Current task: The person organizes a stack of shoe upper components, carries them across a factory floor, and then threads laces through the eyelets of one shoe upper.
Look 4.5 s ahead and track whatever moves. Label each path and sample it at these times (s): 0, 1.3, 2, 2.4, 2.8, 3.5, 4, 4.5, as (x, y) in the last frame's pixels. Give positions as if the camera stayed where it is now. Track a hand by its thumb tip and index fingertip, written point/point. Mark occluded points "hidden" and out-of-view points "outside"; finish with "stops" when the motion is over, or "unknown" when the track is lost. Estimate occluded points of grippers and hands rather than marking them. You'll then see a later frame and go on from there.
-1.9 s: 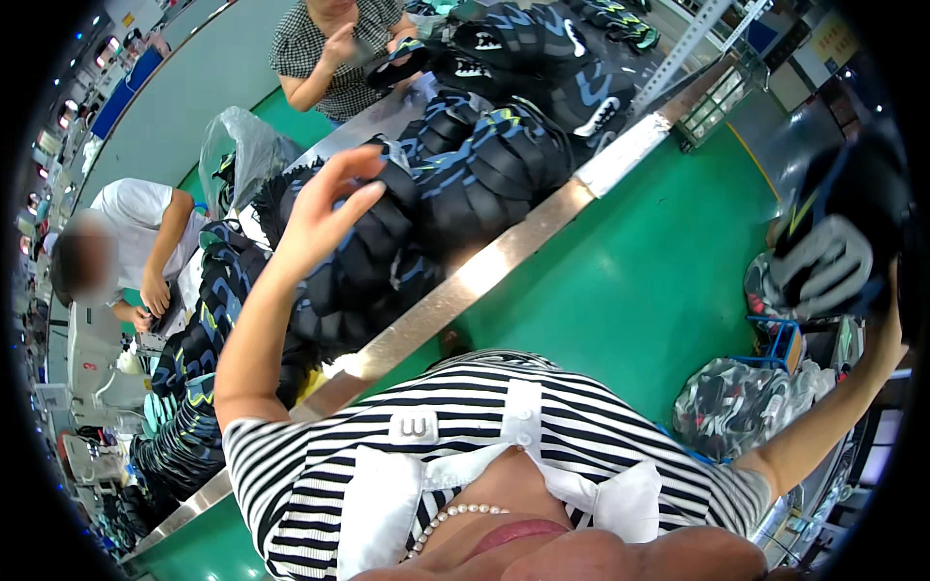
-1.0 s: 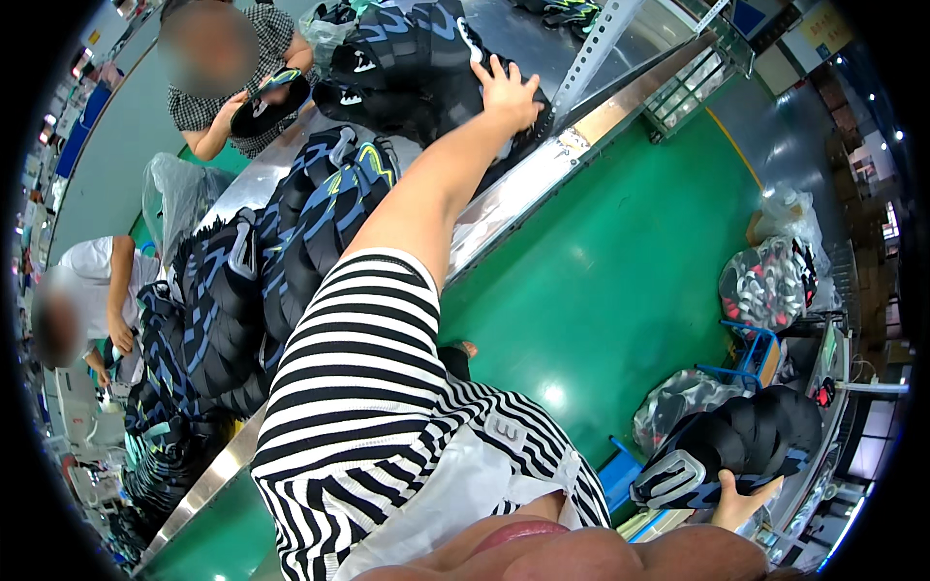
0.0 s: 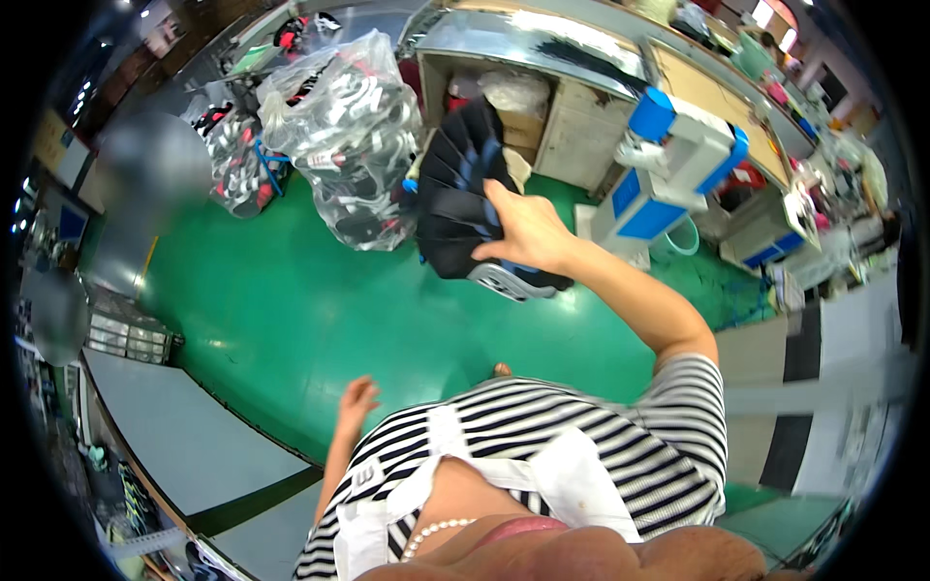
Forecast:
stack of black and blue shoe uppers: (472, 196) (551, 5) (539, 26) stops
left hand: (369, 389)/(366, 380) outside (506, 60)/(504, 57) (494, 183)/(489, 191) (495, 137)/(495, 148) (493, 54)/(493, 59) (558, 37)/(550, 31) (547, 41)/(541, 32)
right hand: (479, 261)/(489, 198) (546, 15)/(536, 9) (538, 66)/(531, 62) (558, 83)/(547, 80) (557, 84)/(542, 81) (557, 75)/(546, 72) (574, 25)/(573, 26) (568, 25)/(569, 26)

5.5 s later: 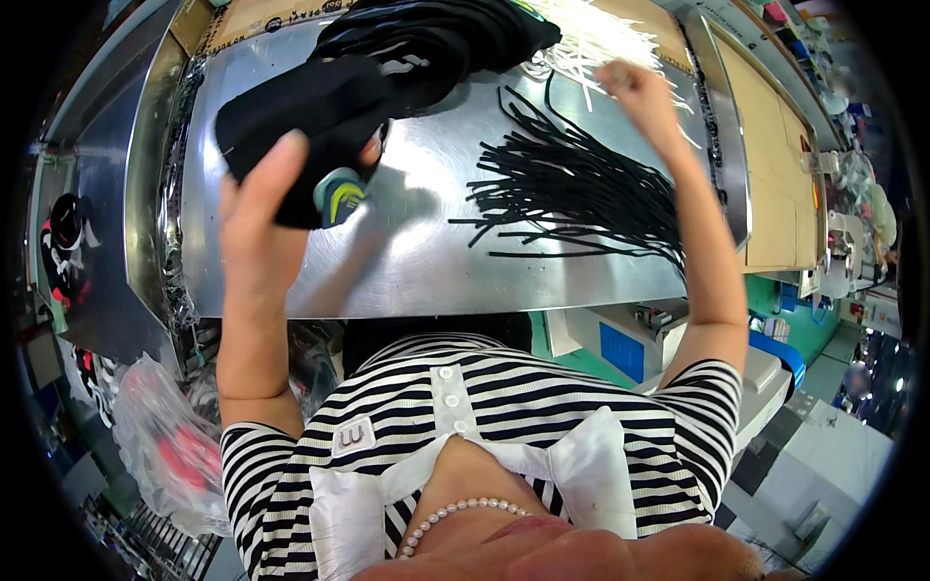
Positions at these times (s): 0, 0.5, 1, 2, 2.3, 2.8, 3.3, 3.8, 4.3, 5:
black and blue shoe upper: (305, 138) (370, 240) (373, 234) (387, 219) (392, 226) (384, 223) (383, 235) (380, 216) (356, 197) (371, 226)
black shoelace: hidden hidden (524, 251) (433, 254) (435, 255) (424, 259) (432, 277) (423, 253) (418, 232) (425, 227)
small lacing awl: hidden hidden (536, 187) (454, 226) (457, 237) (449, 232) (440, 227) (494, 167) (459, 271) (469, 192)
left hand: (286, 151)/(326, 104) (260, 254)/(246, 228) (353, 256)/(347, 232) (399, 210)/(424, 214) (405, 221)/(416, 226) (410, 227)/(417, 222) (424, 251)/(423, 236) (383, 213)/(389, 224) (375, 222)/(368, 205) (405, 240)/(397, 220)
right hand: (583, 59)/(591, 66) (643, 86)/(639, 79) (515, 202)/(515, 206) (426, 231)/(426, 234) (429, 246)/(433, 241) (444, 241)/(440, 226) (438, 234)/(444, 228) (457, 183)/(470, 167) (429, 288)/(442, 292) (431, 196)/(428, 184)

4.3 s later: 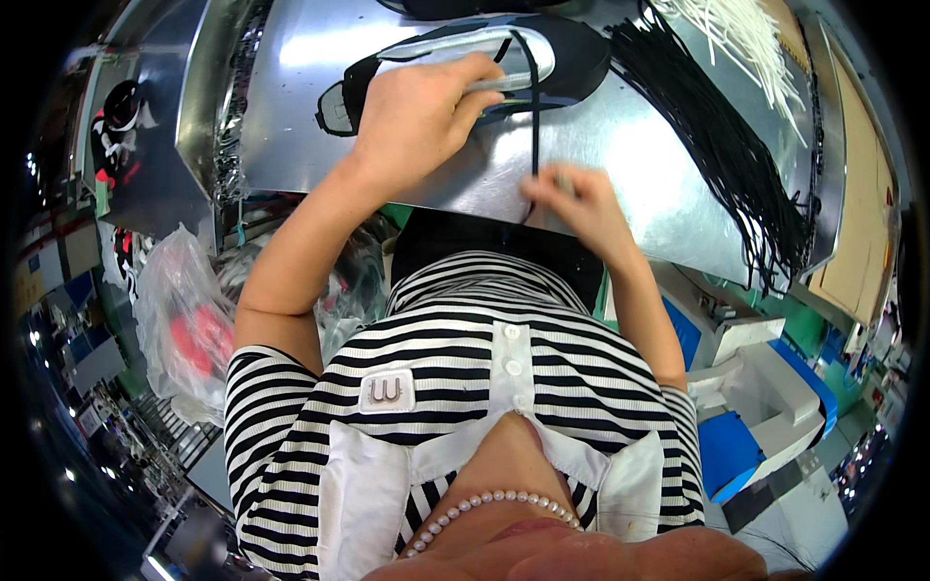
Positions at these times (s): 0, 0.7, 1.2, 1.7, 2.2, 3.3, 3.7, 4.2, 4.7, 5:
black and blue shoe upper: (472, 70) (478, 110) (488, 105) (482, 97) (489, 92) (493, 103) (480, 111) (475, 111) (502, 105) (506, 108)
black shoelace: (535, 123) (542, 122) (549, 94) (581, 91) (589, 65) (599, 87) (565, 166) (504, 176) (537, 168) (542, 163)
small lacing awl: (564, 183) (600, 99) (616, 73) (602, 115) (563, 132) (554, 129) (624, 166) (619, 118) (630, 134) (635, 131)
left hand: (493, 95)/(488, 76) (516, 129)/(511, 108) (537, 125)/(519, 115) (534, 100)/(520, 94) (528, 84)/(516, 83) (530, 119)/(544, 101) (498, 136)/(513, 131) (500, 160)/(512, 145) (522, 144)/(513, 147) (505, 114)/(507, 111)
right hand: (527, 192)/(538, 202) (559, 89)/(557, 78) (572, 49)/(571, 45) (592, 123)/(599, 107) (559, 137)/(564, 131) (556, 135)/(563, 133) (612, 161)/(614, 151) (579, 115)/(611, 122) (573, 130)/(614, 134) (594, 126)/(622, 136)

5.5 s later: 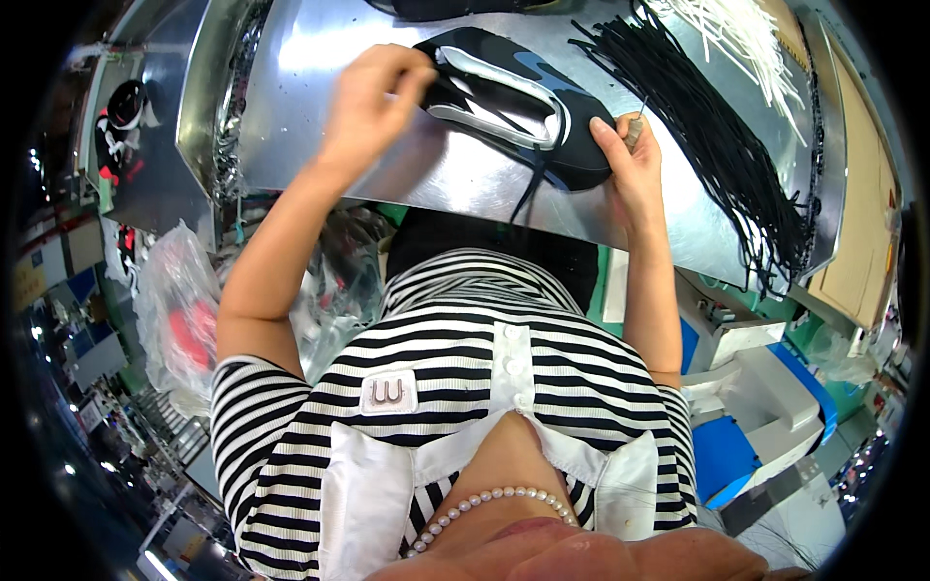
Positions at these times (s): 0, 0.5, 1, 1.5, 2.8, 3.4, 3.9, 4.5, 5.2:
black and blue shoe upper: (506, 109) (522, 104) (510, 94) (503, 117) (503, 133) (501, 119) (498, 111) (506, 109) (508, 124)
black shoelace: (535, 157) (577, 118) (584, 124) (568, 123) (551, 182) (554, 150) (523, 127) (538, 115) (537, 139)
small lacing awl: (634, 131) (648, 122) (605, 107) (579, 128) (558, 139) (557, 87) (588, 75) (546, 150) (525, 132)
left hand: (414, 74)/(412, 63) (507, 146)/(509, 143) (496, 115)/(491, 97) (543, 115)/(535, 128) (519, 134)/(518, 150) (529, 135)/(523, 126) (490, 139)/(498, 129) (506, 131)/(508, 109) (497, 166)/(504, 160)
right hand: (594, 124)/(620, 139) (628, 118)/(646, 115) (565, 106)/(569, 92) (542, 130)/(574, 100) (564, 135)/(571, 133) (557, 90)/(560, 86) (584, 82)/(584, 73) (541, 158)/(548, 151) (521, 140)/(518, 126)

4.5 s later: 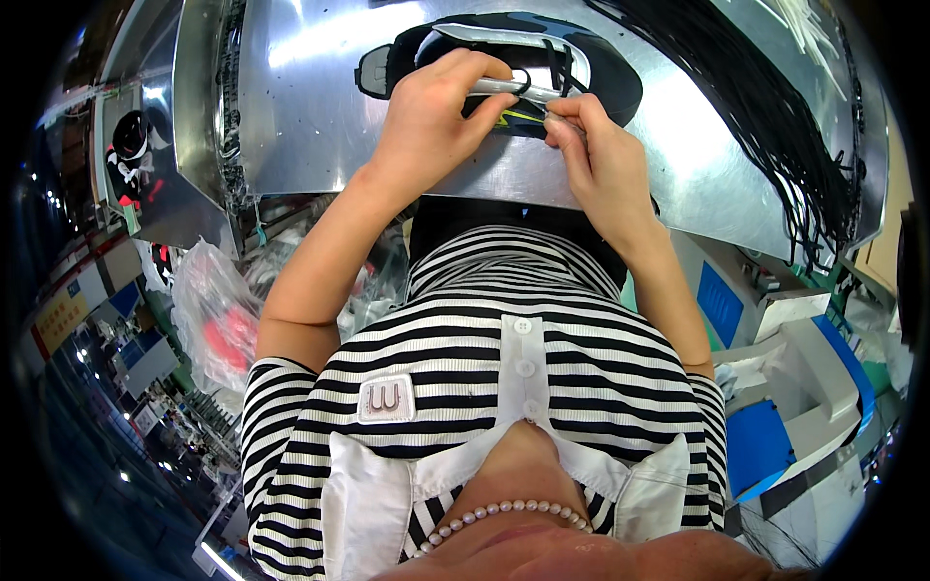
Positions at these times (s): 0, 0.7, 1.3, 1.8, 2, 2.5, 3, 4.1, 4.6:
black and blue shoe upper: (501, 76) (506, 93) (479, 123) (471, 121) (481, 123) (479, 116) (501, 108) (505, 99) (505, 89)
black shoelace: (535, 80) (536, 109) (537, 135) (514, 137) (515, 142) (518, 135) (540, 113) (539, 98) (551, 99)
small lacing awl: (555, 118) (524, 101) (563, 90) (560, 98) (546, 105) (528, 108) (585, 73) (574, 48) (612, 65)
left hand: (506, 100)/(502, 76) (501, 142)/(505, 136) (513, 158)/(494, 76) (501, 119)/(485, 84) (495, 123)/(488, 85) (499, 125)/(500, 83) (495, 115)/(502, 65) (416, 71)/(426, 41) (482, 120)/(486, 66)
right hand: (550, 127)/(557, 117) (520, 111)/(515, 94) (526, 107)/(527, 90) (522, 97)/(520, 80) (543, 105)/(548, 92) (535, 116)/(546, 109) (588, 84)/(580, 71) (575, 60)/(569, 50) (584, 54)/(582, 38)

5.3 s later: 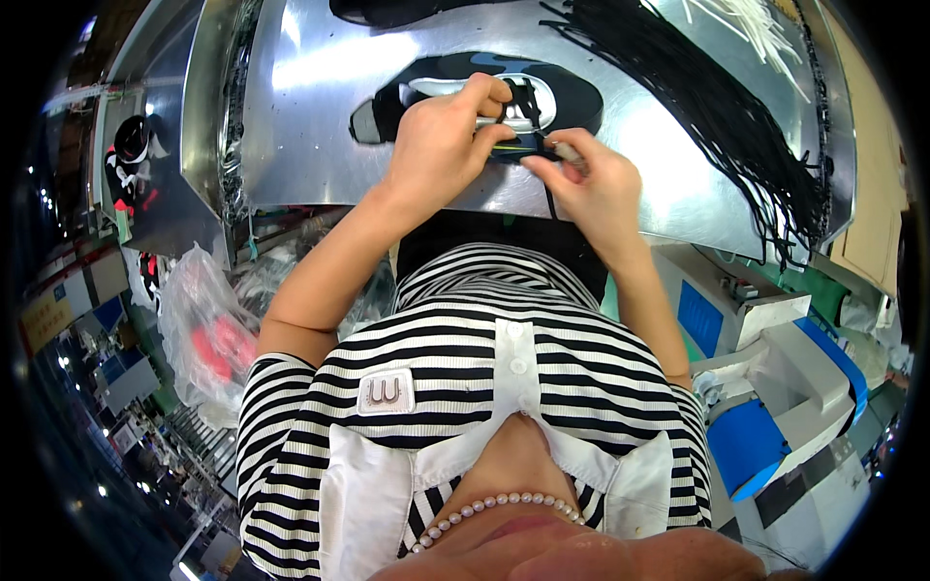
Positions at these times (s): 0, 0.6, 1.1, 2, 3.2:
black and blue shoe upper: (482, 107) (483, 74) (484, 108) (490, 104) (488, 139)
black shoelace: (532, 123) (523, 97) (520, 104) (531, 100) (530, 154)
small lacing awl: (567, 153) (562, 135) (562, 142) (549, 151) (600, 148)
left hand: (505, 131)/(499, 99) (502, 119)/(498, 97) (497, 125)/(503, 104) (513, 133)/(501, 95) (500, 169)/(512, 156)
right hand: (543, 158)/(554, 150) (531, 133)/(533, 126) (526, 151)/(524, 140) (545, 157)/(557, 153) (574, 166)/(578, 154)

